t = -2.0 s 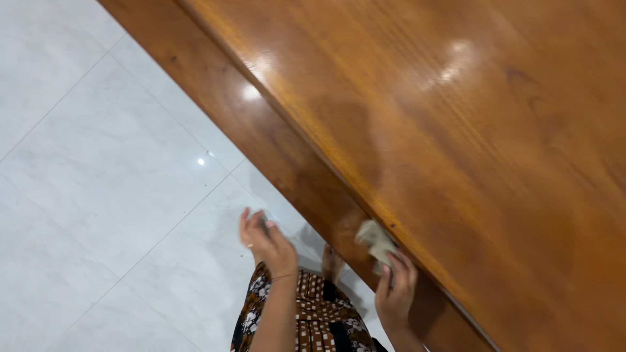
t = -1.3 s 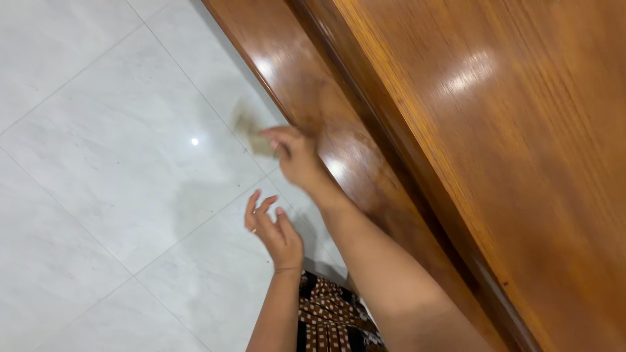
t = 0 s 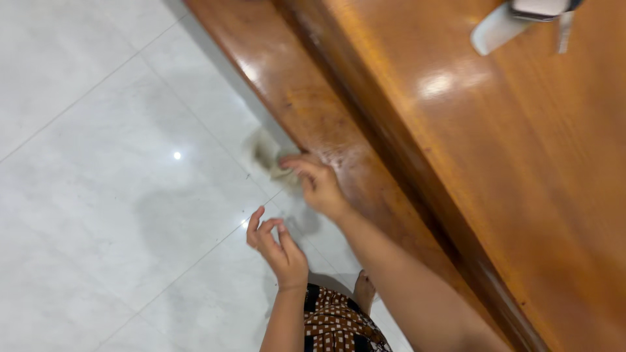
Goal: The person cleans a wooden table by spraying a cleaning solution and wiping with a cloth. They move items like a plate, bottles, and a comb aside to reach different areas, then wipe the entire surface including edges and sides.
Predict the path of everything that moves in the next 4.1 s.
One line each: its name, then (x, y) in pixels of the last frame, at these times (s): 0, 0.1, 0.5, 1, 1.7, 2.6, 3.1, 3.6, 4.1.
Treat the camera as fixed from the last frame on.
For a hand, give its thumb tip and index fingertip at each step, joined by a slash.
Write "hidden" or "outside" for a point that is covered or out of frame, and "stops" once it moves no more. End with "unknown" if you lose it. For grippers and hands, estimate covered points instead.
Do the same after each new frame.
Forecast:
beige cleaning cloth: (268, 158) (300, 169) (385, 172) (567, 270) outside outside outside outside outside
spray bottle with blue nozzle: hidden hidden hidden outside outside outside outside outside (581, 257)
left hand: (282, 228)/(281, 220) (284, 231)/(283, 224) (312, 236)/(303, 227) (495, 278)/(494, 262) (586, 347)/(593, 322) outside outside outside outside
right hand: (309, 167)/(294, 159) (324, 171)/(308, 157) (413, 192)/(410, 169) (600, 279)/(581, 278) outside outside outside outside outside

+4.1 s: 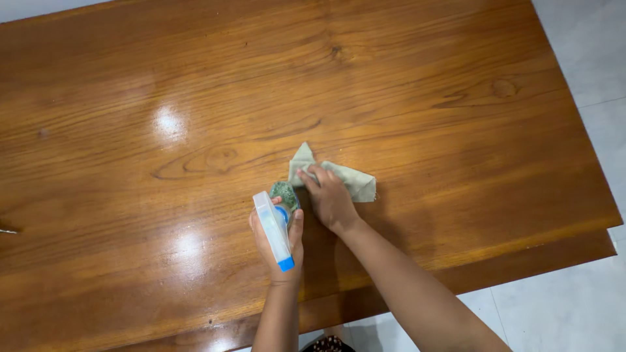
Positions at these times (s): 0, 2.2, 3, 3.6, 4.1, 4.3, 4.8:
beige cleaning cloth: (331, 174) outside outside (399, 246) outside outside hidden
spray bottle with blue nozzle: (279, 215) (468, 137) (434, 179) outside outside outside outside
left hand: (304, 209)/(276, 198) (511, 120)/(473, 115) (459, 159)/(426, 161) outside outside outside outside
right hand: (315, 189)/(300, 171) outside outside (395, 229)/(379, 217) outside outside/(202, 329) outside

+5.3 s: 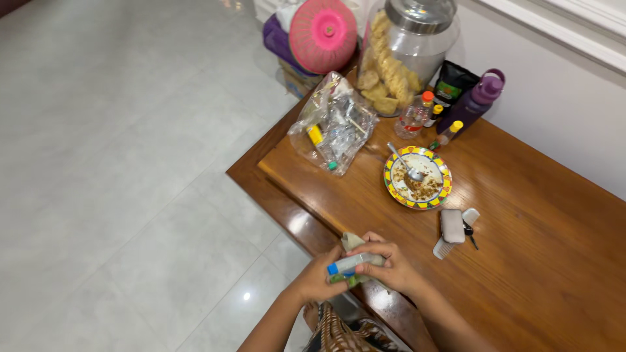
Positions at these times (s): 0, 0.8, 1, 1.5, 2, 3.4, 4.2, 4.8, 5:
beige cleaning cloth: (354, 244) (367, 157) (367, 158) (353, 147) (338, 119) (330, 133) stops
spray bottle with blue nozzle: (350, 270) (347, 157) (351, 153) (342, 140) (328, 111) (330, 103) stops
clear plastic bag of items: (333, 125) (333, 125) (333, 125) (278, 123) (229, 145) (294, 149) (314, 180) (307, 172) (297, 157)
grey key pouch with keys and white comb: (455, 228) (455, 228) (455, 228) (455, 228) (455, 228) (455, 228) (432, 231) (430, 240) (430, 246)
left hand: (348, 284)/(344, 261) (306, 147)/(282, 120) (297, 137)/(288, 125) (222, 80)/(232, 88) (187, 110)/(202, 114) (249, 103)/(261, 101) (267, 134)/(272, 129) (251, 135)/(242, 120) (253, 137)/(234, 117)
right hand: (358, 273)/(350, 258) (358, 146)/(363, 143) (360, 144)/(366, 143) (345, 126)/(353, 126) (330, 102)/(336, 97) (350, 144)/(349, 133) (429, 223)/(449, 228) (421, 233)/(439, 241) (421, 238)/(435, 244)

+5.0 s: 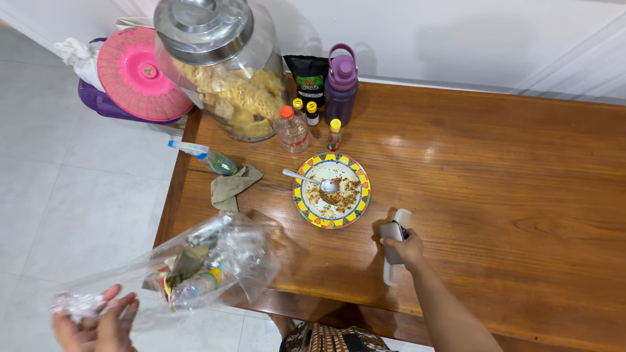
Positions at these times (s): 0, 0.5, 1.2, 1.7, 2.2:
clear plastic bag of items: (201, 269) (191, 278) (198, 268) (193, 271) (214, 244)
grey key pouch with keys and white comb: (394, 242) (242, 294) (188, 311) (153, 319) (199, 290)
yellow-rimmed plate with spoon: (332, 191) (332, 191) (332, 191) (332, 191) (314, 218)
left hand: (122, 304)/(77, 301) (234, 307)/(225, 278) (189, 300)/(205, 287) (138, 318)/(166, 291) (184, 285)/(200, 264)
right hand: (382, 242)/(397, 235) (241, 302)/(253, 260) (315, 227)/(315, 223) (346, 226)/(346, 226) (336, 247)/(338, 241)

